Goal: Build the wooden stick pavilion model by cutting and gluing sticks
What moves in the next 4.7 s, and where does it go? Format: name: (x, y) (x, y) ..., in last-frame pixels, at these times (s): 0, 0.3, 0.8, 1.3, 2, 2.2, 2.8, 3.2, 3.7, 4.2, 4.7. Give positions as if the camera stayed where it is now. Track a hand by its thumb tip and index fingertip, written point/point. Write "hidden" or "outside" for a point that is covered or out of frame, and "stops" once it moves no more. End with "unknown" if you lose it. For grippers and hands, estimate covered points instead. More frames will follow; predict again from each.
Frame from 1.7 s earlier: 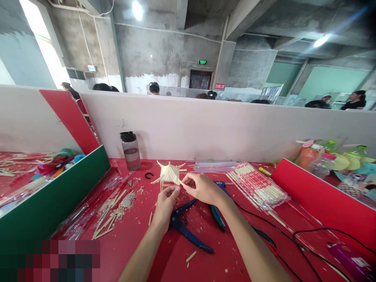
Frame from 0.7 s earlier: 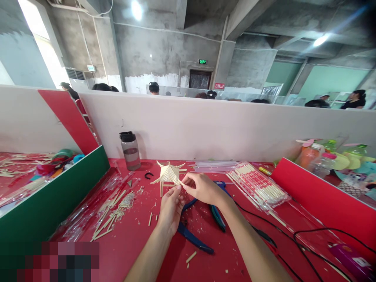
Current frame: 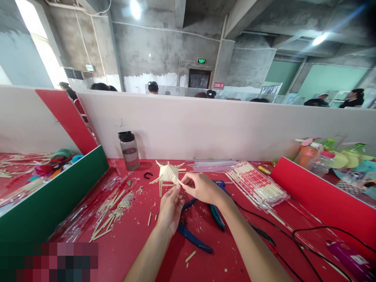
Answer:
left hand: (182, 186)/(181, 187) (182, 186)/(181, 186) (182, 185)/(181, 186) (181, 185)/(181, 186) (181, 185)/(180, 187) (181, 186)/(180, 187) (181, 186)/(180, 187) (183, 190)/(181, 189) (178, 190)/(174, 201) (157, 183)/(153, 186) (167, 194)/(165, 183)
right hand: (183, 185)/(181, 187) (183, 185)/(181, 187) (183, 185)/(181, 187) (183, 186)/(181, 187) (182, 185)/(181, 187) (183, 185)/(181, 187) (184, 184)/(182, 186) (192, 177)/(189, 177) (190, 176)/(188, 178) (190, 176)/(188, 177) (188, 186)/(183, 181)

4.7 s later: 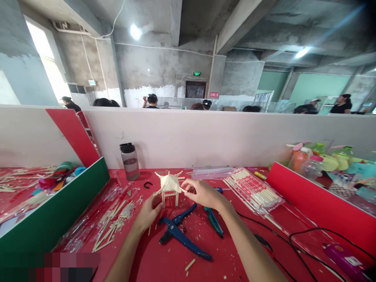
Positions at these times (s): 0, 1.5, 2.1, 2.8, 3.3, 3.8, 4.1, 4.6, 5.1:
short wooden stick: (190, 265) (190, 265) (190, 265) (190, 265) (186, 267) (178, 246) (179, 233) (181, 216) (183, 216)
short wooden stick: hidden hidden outside outside outside outside outside (137, 264) (139, 250)
left hand: (167, 203)/(165, 192) (161, 202)/(165, 199) unknown
right hand: (186, 194)/(181, 189) (184, 197)/(184, 195) (194, 199)/(195, 202) (189, 240)/(185, 233) (186, 271)/(188, 267) (180, 244)/(179, 245) (181, 227)/(174, 226) (182, 222)/(178, 216) (183, 215)/(185, 213)

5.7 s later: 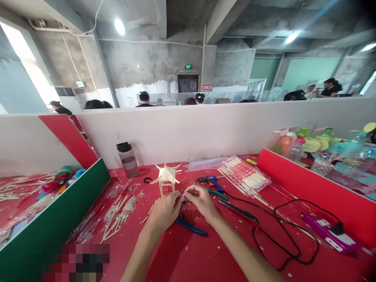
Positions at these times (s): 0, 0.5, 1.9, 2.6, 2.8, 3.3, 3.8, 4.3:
light blue utility knife: hidden hidden (201, 192) (202, 193) (200, 198) (193, 189) (194, 192) (195, 193)
short wooden stick: (182, 196) (171, 195) (167, 194) stops
left hand: (182, 198)/(180, 202) (170, 197)/(169, 205) (165, 196)/(165, 201) stops
right hand: (184, 193)/(185, 194) (195, 189)/(195, 184) (206, 189)/(203, 184) (204, 196)/(203, 190) (203, 198)/(202, 195) (197, 189)/(195, 191) (195, 191)/(194, 188) (184, 218)/(182, 198)

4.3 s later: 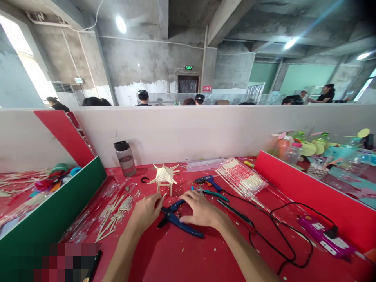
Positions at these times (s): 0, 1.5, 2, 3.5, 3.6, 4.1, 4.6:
large dark blue cutter: (176, 219) (172, 197) (171, 196) stops
short wooden stick: (164, 195) (159, 188) (160, 189) (158, 190) (158, 190) (161, 190) (162, 190)
right hand: (181, 220)/(179, 199) (177, 200)/(169, 198) (176, 201)/(169, 197) (176, 203)/(169, 197) (176, 203)/(169, 196) (176, 202)/(173, 202) (176, 200)/(176, 207)

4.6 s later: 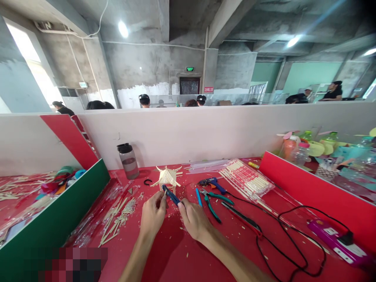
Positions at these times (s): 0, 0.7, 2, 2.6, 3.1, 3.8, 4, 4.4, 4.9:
large dark blue cutter: (174, 197) (174, 198) (176, 216) (179, 223) stops
short wooden stick: (165, 193) (167, 193) (172, 194) (174, 193) (176, 190) stops
left hand: (167, 196)/(166, 205) (168, 196)/(167, 206) (173, 197)/(171, 208) (173, 197)/(173, 205) (175, 194)/(177, 199) (175, 192)/(178, 196) (175, 193)/(178, 196) stops
right hand: (180, 203)/(180, 210) (180, 201)/(179, 209) (174, 223)/(177, 209) (183, 200)/(180, 196) (181, 180)/(176, 181) stops

